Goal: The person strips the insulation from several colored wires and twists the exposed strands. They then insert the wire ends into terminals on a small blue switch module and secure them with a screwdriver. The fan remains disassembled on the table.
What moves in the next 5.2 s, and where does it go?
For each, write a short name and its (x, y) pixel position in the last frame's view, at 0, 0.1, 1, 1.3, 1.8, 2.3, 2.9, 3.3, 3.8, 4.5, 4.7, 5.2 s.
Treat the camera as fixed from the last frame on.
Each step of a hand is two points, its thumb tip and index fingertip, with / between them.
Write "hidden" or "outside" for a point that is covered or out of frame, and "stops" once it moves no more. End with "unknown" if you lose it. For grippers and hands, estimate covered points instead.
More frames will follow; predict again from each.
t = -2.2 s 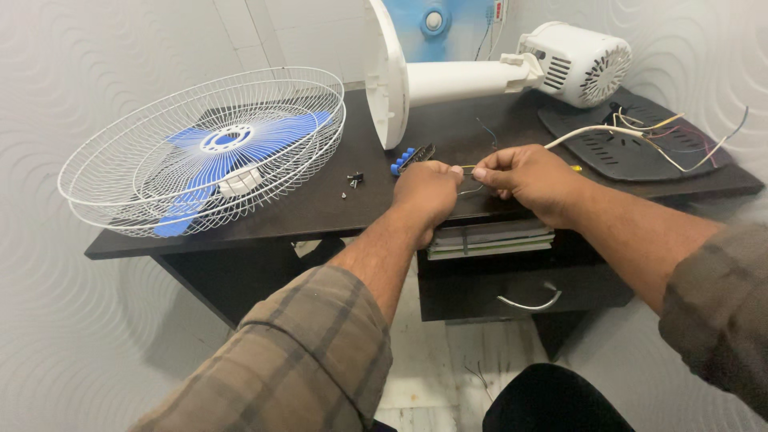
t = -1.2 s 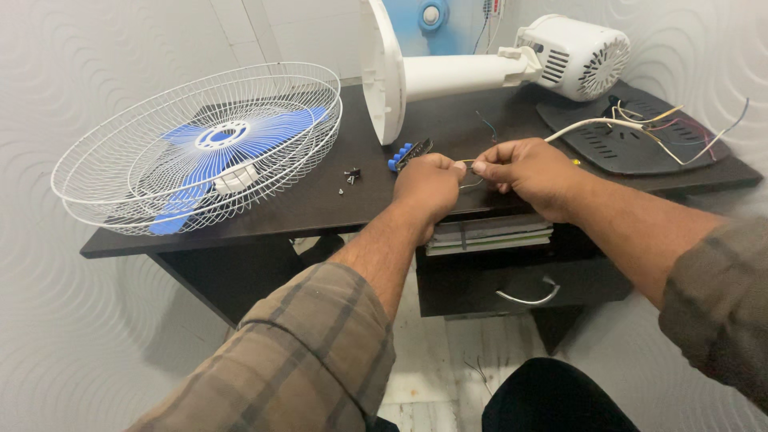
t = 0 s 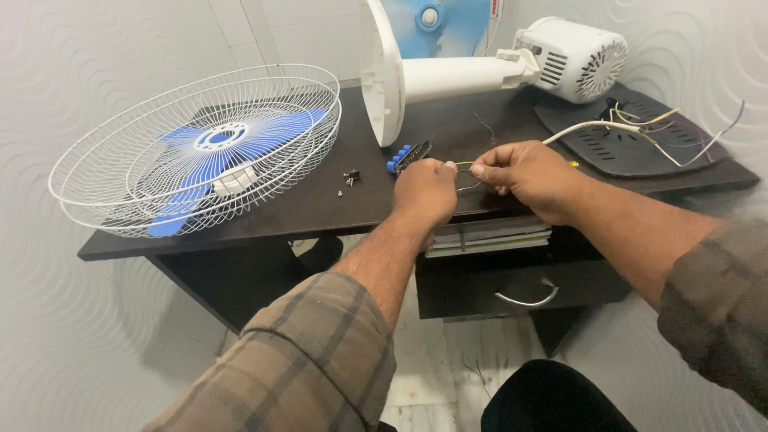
left hand: (451, 165)/(453, 180) (450, 163)/(453, 179) (461, 167)/(456, 179) (454, 165)/(454, 178) (439, 149)/(446, 179) (472, 191)/(465, 182) (466, 187)/(462, 193) (465, 182)/(460, 187) (455, 174)/(456, 186) (464, 181)/(458, 184) (465, 183)/(459, 187) (456, 170)/(458, 186)
right hand: (473, 171)/(474, 177) (473, 172)/(473, 178) (476, 172)/(476, 176) (475, 172)/(474, 176) (477, 169)/(476, 174) (482, 160)/(479, 164) (478, 189)/(469, 160) (476, 186)/(468, 171) stops

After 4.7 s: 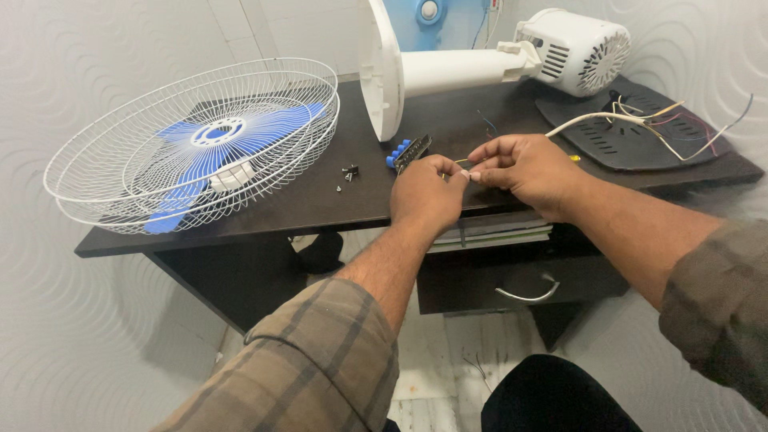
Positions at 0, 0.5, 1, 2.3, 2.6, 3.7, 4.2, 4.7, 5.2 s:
left hand: (464, 178)/(458, 182) (455, 165)/(457, 181) (423, 158)/(427, 167) (442, 162)/(447, 179) (445, 165)/(449, 178) (452, 176)/(443, 173) (396, 173)/(393, 174) (426, 183)/(409, 188) (417, 173)/(413, 172)
right hand: (479, 175)/(472, 162) (478, 179)/(473, 166) (482, 173)/(478, 160) (488, 161)/(490, 142) (491, 158)/(500, 142) (481, 158)/(480, 152) (496, 148)/(492, 144) stops

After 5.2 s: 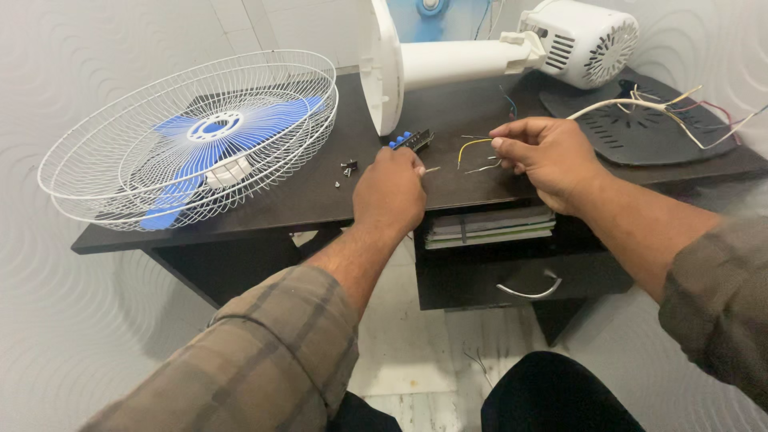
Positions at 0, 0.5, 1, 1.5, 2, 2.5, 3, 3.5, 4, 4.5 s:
left hand: (419, 169)/(415, 168) (439, 159)/(441, 165) (438, 161)/(440, 166) (438, 160)/(440, 165) (437, 158)/(441, 161) (440, 162)/(439, 158) (449, 166)/(454, 162) (451, 163)/(455, 159) (457, 170)/(461, 164) (456, 162)/(456, 164)
right hand: (497, 145)/(492, 139) (493, 154)/(488, 148) (494, 158)/(488, 153) (491, 159)/(486, 154) (490, 162)/(486, 159) (490, 161)/(485, 159) (489, 163)/(487, 159) (487, 162)/(484, 158) (485, 165)/(480, 163) (488, 159)/(483, 155)

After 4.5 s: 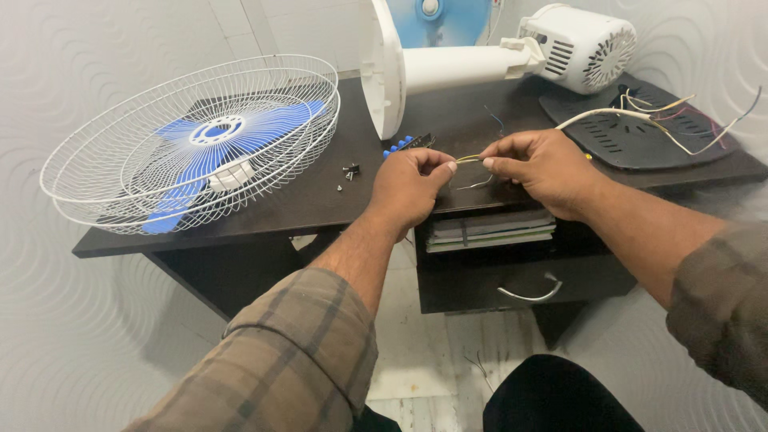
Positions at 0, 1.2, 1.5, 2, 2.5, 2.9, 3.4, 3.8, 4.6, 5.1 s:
left hand: (454, 168)/(454, 169) (452, 172)/(452, 173) (451, 174)/(452, 177) (454, 175)/(453, 180) (454, 179)/(453, 186) (455, 174)/(452, 180) (454, 175)/(451, 183) (455, 175)/(452, 181) (446, 159)/(452, 172) (456, 169)/(452, 175)
right hand: (486, 164)/(481, 160) (481, 170)/(475, 165) (482, 172)/(478, 170) (480, 173)/(477, 169) (486, 173)/(484, 170) (480, 177)/(474, 161) (479, 174)/(474, 169) (478, 176)/(471, 157) (480, 169)/(475, 164) (494, 170)/(498, 158)

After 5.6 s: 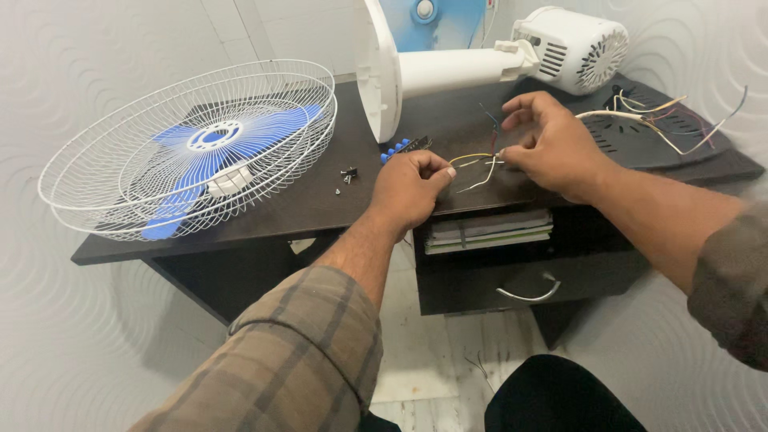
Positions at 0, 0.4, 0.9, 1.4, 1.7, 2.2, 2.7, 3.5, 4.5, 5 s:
left hand: (453, 173)/(451, 176) (456, 175)/(454, 177) (445, 165)/(445, 171) (441, 158)/(442, 166) (445, 162)/(445, 168) (448, 165)/(446, 170) (451, 167)/(451, 174) (465, 175)/(466, 180) (431, 171)/(428, 151) (401, 184)/(376, 142)
right hand: (506, 155)/(506, 115) (497, 147)/(492, 144) (507, 167)/(502, 163) (513, 170)/(491, 176) (494, 173)/(494, 164) (496, 171)/(489, 160) (495, 157)/(505, 148) (496, 156)/(509, 143) (511, 154)/(511, 141) (515, 153)/(507, 140)

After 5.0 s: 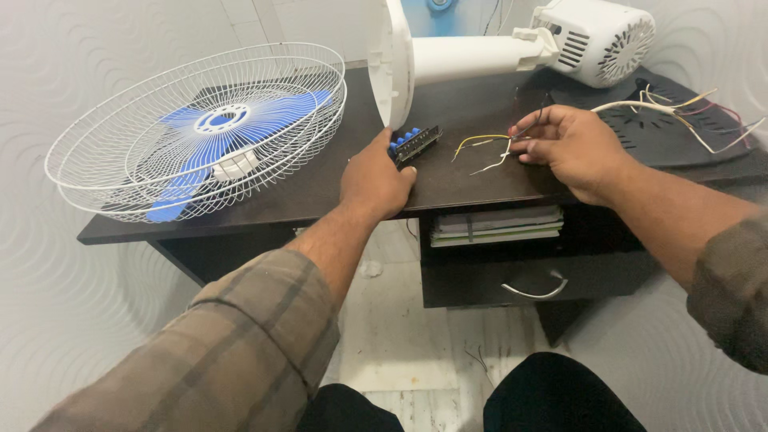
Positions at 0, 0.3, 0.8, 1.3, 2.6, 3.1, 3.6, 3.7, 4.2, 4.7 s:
white cable with colored wires: (590, 112) (588, 107) (589, 107) (593, 109) (581, 109) (581, 111) (575, 115) (576, 114) (576, 114) (567, 116)
switch module with blue buttons: (415, 144) (420, 142) (430, 156) hidden (431, 154) (437, 163) (434, 161) (434, 156) (451, 152) (452, 161)
left hand: (408, 175)/(383, 132) (421, 165)/(395, 138) (460, 178)/(417, 170) (466, 155)/(455, 141) (448, 177)/(407, 109) (443, 185)/(425, 146) (440, 179)/(426, 150) (438, 174)/(426, 153) (450, 173)/(437, 150) (459, 191)/(438, 154)
right hand: (525, 145)/(518, 132) (527, 151)/(514, 128) (520, 148)/(510, 129) (521, 143)/(514, 127) (503, 155)/(496, 147) (492, 153)/(489, 148) (484, 151)/(477, 147) (483, 148)/(475, 144) (482, 153)/(473, 147) (476, 165)/(468, 163)

